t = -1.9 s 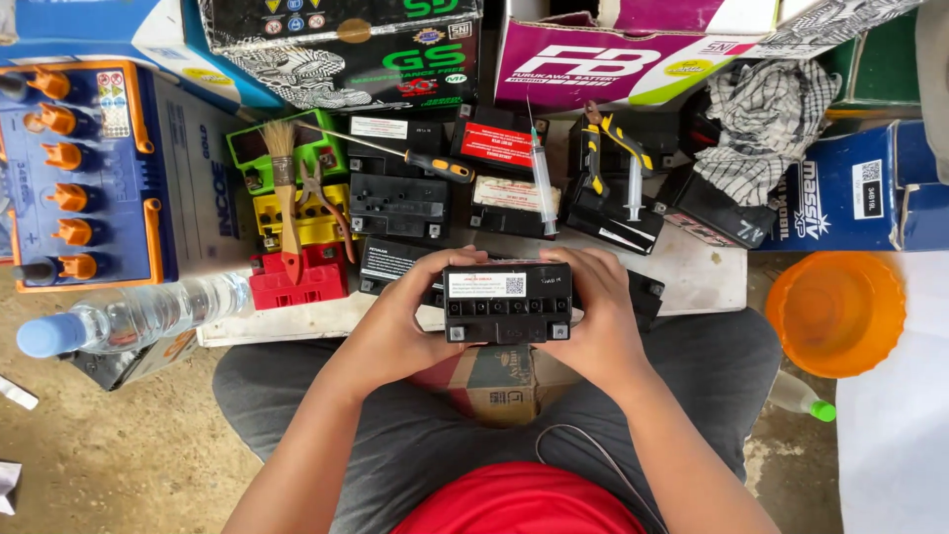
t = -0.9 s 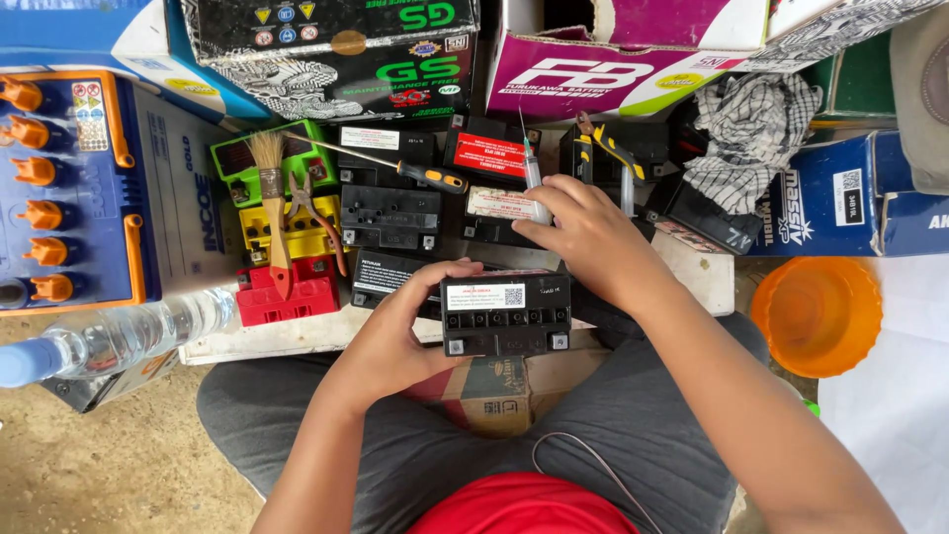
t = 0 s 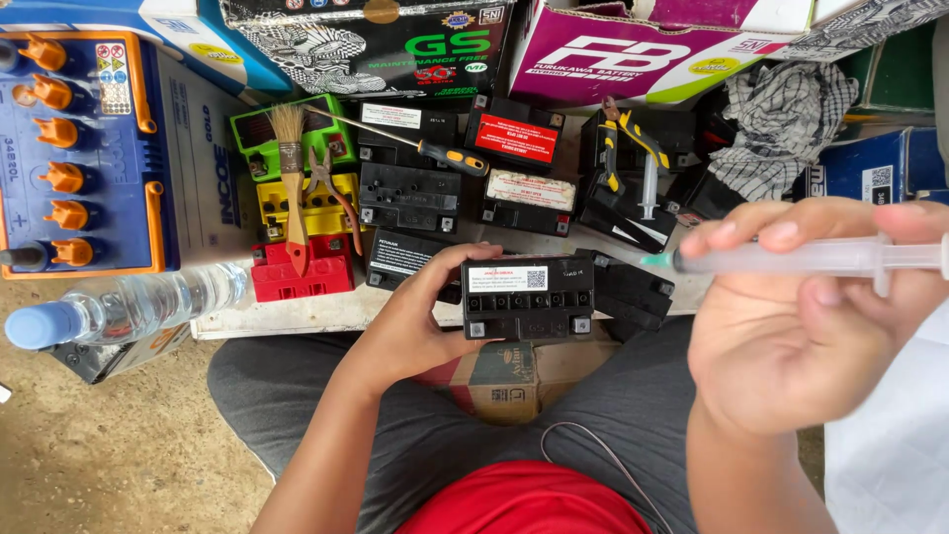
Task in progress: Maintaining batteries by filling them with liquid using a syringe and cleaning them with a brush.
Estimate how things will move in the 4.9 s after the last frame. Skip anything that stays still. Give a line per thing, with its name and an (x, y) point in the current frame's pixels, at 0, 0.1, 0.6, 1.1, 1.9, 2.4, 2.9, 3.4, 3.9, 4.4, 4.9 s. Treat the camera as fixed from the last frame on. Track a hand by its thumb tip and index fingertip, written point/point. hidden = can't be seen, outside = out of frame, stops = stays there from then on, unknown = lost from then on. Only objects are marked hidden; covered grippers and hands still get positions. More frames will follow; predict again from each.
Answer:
small black battery with white QR-code label: (528, 298) (530, 299) (524, 299) (520, 299) (508, 302) (505, 301) (507, 299) (508, 297) (488, 302) (480, 342) (480, 342)
clear syringe with green needle hub: (793, 258) (779, 264) (629, 271) (569, 264) (493, 338) (487, 369) (494, 331) (505, 309) (418, 311) (406, 329) (433, 324)
left hand: (500, 342)/(495, 253) (497, 338)/(496, 252) (498, 339)/(493, 252) (497, 339)/(491, 252) (496, 339)/(491, 253) (496, 342)/(490, 252) (495, 338)/(490, 251) (494, 336)/(491, 252) (492, 338)/(487, 254) (482, 348)/(496, 259) (493, 317)/(508, 277)
right hand: (823, 277)/(889, 225) (799, 289)/(855, 226) (723, 252)/(657, 206) (648, 240)/(592, 209) (623, 334)/(575, 297) (594, 350)/(546, 353) (631, 343)/(571, 344) (646, 315)/(578, 324) (580, 306)/(540, 306) (521, 306)/(497, 283) (500, 276)/(482, 238)

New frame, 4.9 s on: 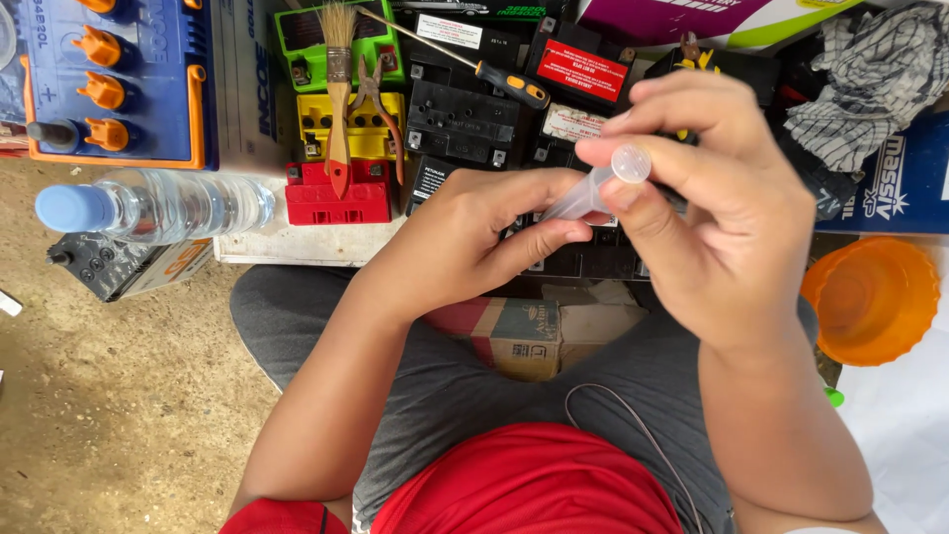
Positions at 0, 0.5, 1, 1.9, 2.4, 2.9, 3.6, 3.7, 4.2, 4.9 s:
clear syringe with green needle hub: (587, 193) (586, 173) (593, 170) (622, 148) (677, 151) (658, 161) (638, 168) (639, 169) (673, 158) (697, 165)
left hand: (581, 237)/(601, 196) (580, 227)/(602, 191) (582, 228)/(601, 198) (597, 207)/(632, 135) (644, 212)/(685, 146) (636, 214)/(671, 161) (612, 224)/(643, 171) (612, 224)/(640, 169) (636, 218)/(672, 163) (661, 217)/(695, 174)
right hand: (622, 175)/(593, 139) (610, 141)/(591, 116) (619, 130)/(609, 112) (670, 110)/(624, 77) (746, 104)/(694, 74) (712, 129)/(671, 94) (683, 134)/(647, 108) (684, 129)/(651, 106) (740, 108)/(697, 79) (768, 118)/(718, 90)

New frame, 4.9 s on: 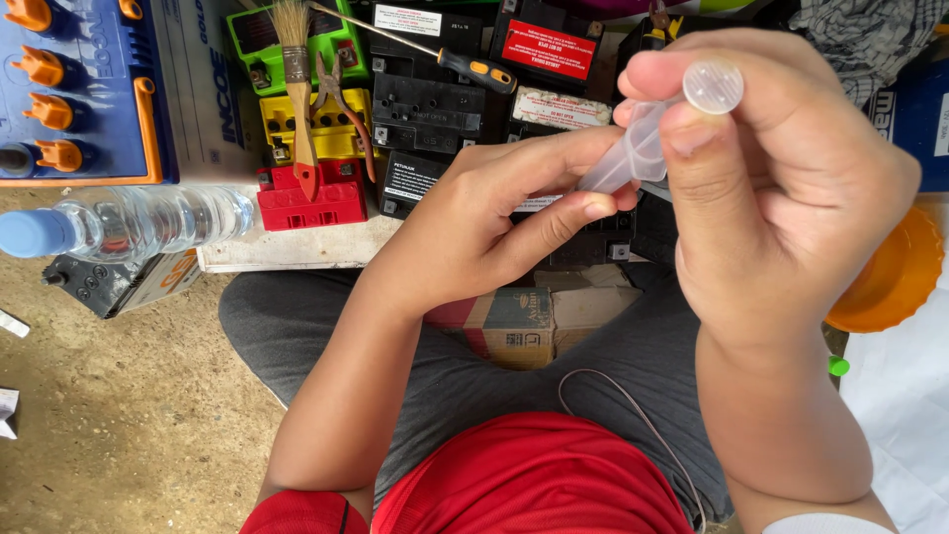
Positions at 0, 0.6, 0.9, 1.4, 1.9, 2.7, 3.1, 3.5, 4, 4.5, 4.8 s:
clear syringe with green needle hub: (635, 150) (624, 153) (626, 155) (684, 143) (709, 148) (675, 146) (742, 145) (758, 150) (713, 154) (751, 154) (809, 156)
left hand: (605, 206)/(639, 158) (591, 210)/(618, 165) (593, 215)/(619, 179) (629, 213)/(657, 141) (652, 211)/(686, 140) (627, 206)/(660, 170) (665, 219)/(704, 138) (677, 217)/(720, 144) (656, 211)/(683, 176) (671, 216)/(708, 161) (709, 226)/(750, 162)
right hand: (688, 98)/(650, 69) (677, 98)/(651, 69) (686, 101)/(652, 74) (782, 75)/(726, 43) (817, 83)/(753, 52) (762, 78)/(713, 53) (901, 88)/(827, 43) (914, 88)/(826, 53) (826, 71)/(761, 55) (928, 89)/(840, 45) outside/(926, 61)

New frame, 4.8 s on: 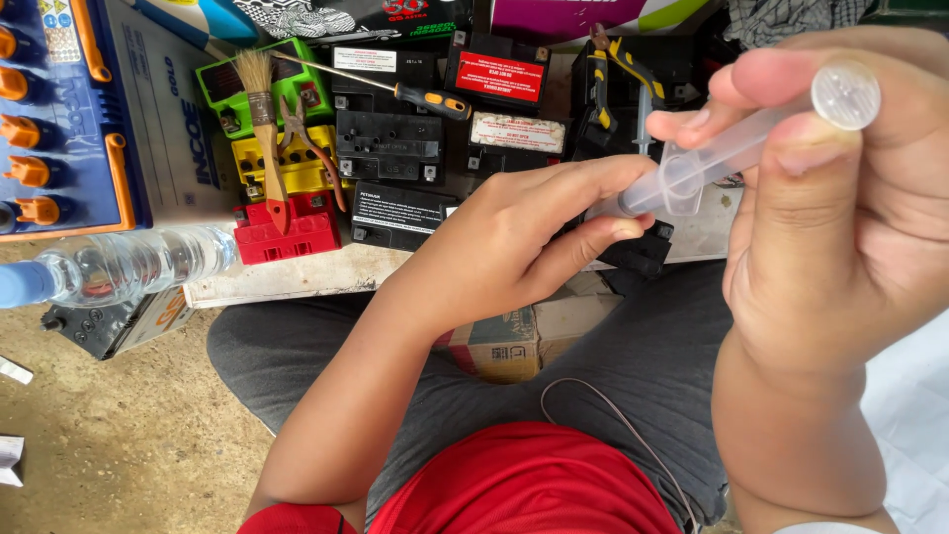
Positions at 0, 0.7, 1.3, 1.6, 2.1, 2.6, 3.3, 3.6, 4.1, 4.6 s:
clear syringe with green needle hub: (690, 166) (654, 170) (660, 167) (826, 256) (847, 354) (823, 349) (816, 334) (823, 336) (836, 331) (834, 324)
left hand: (626, 233)/(651, 173) (605, 223)/(634, 184) (615, 227)/(639, 175) (695, 271)/(729, 211) (819, 358)/(815, 318) (846, 343)/(827, 346) (835, 312)/(805, 332) (835, 322)/(809, 331) (853, 316)/(835, 332) (859, 317)/(838, 335)
right hand: (818, 119)/(767, 77) (739, 99)/(697, 75) (711, 131)/(718, 55) (732, 243)/(732, 170) (836, 349)/(919, 352) (759, 378)/(876, 356) (763, 366)/(833, 328) (783, 363)/(845, 324) (791, 356)/(844, 316) (778, 344)/(823, 317)

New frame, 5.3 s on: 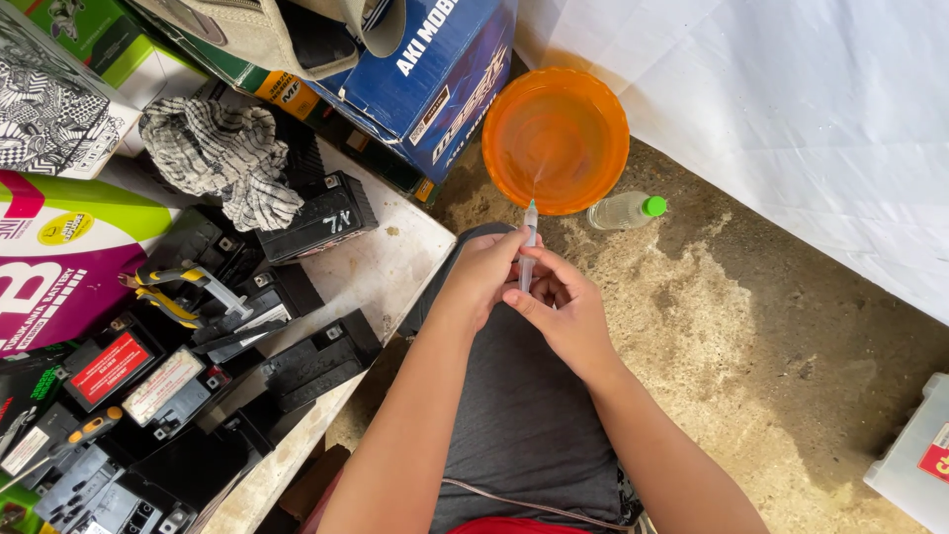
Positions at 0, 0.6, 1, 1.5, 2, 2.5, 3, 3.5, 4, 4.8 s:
clear syringe with green needle hub: (528, 246) (527, 243) (529, 237) (528, 234) (530, 233) (520, 235) (344, 367) (172, 521) outside outside
left hand: (535, 227)/(537, 255) (530, 221)/(534, 242) (529, 223)/(530, 243) (530, 224)/(530, 244) (537, 233)/(536, 248) (522, 238)/(531, 240) (347, 417)/(372, 384) outside/(177, 516) outside (149, 522)/(109, 515)
right hand: (504, 296)/(523, 249) (516, 288)/(529, 240) (520, 275)/(528, 239) (520, 268)/(525, 240) (522, 259)/(525, 242) (517, 278)/(523, 253) (418, 395)/(399, 357) (312, 517)/(252, 495) (288, 532)/(225, 513) (294, 420)/(251, 402)

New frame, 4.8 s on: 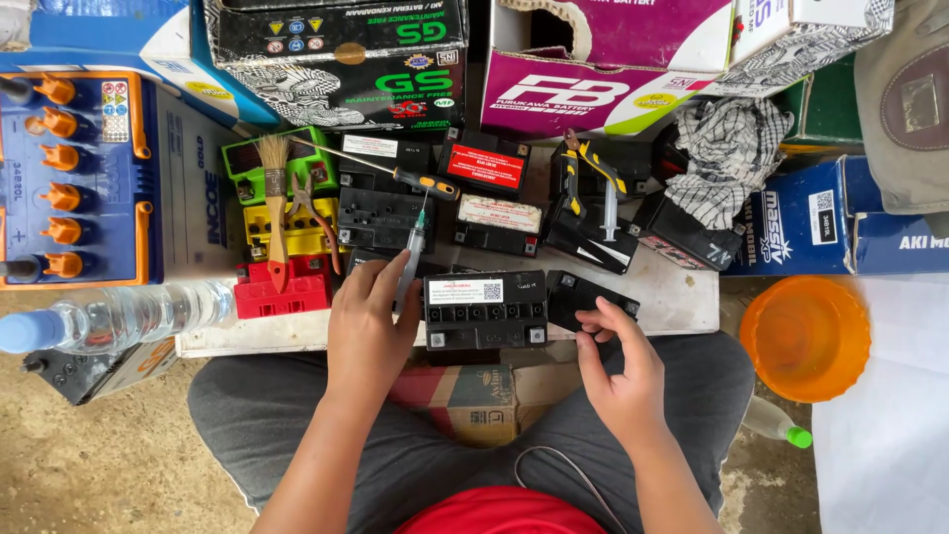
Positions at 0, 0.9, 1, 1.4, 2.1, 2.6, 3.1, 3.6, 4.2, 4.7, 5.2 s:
left hand: (412, 285)/(406, 254) (336, 221)/(345, 192) (337, 219)/(345, 192) (331, 221)/(330, 190) (420, 322)/(441, 289) (420, 323)/(434, 297) (420, 325)/(436, 296) (409, 315)/(412, 289) (387, 305)/(389, 280) (342, 232)/(341, 205) (339, 204)/(350, 183)
right hand: (585, 337)/(597, 302) (575, 339)/(587, 304) (576, 339)/(587, 305) (579, 340)/(590, 304) (541, 353)/(546, 326) (458, 333)/(448, 323) (455, 324)/(446, 321) (452, 324)/(442, 312) (459, 328)/(435, 321) stops

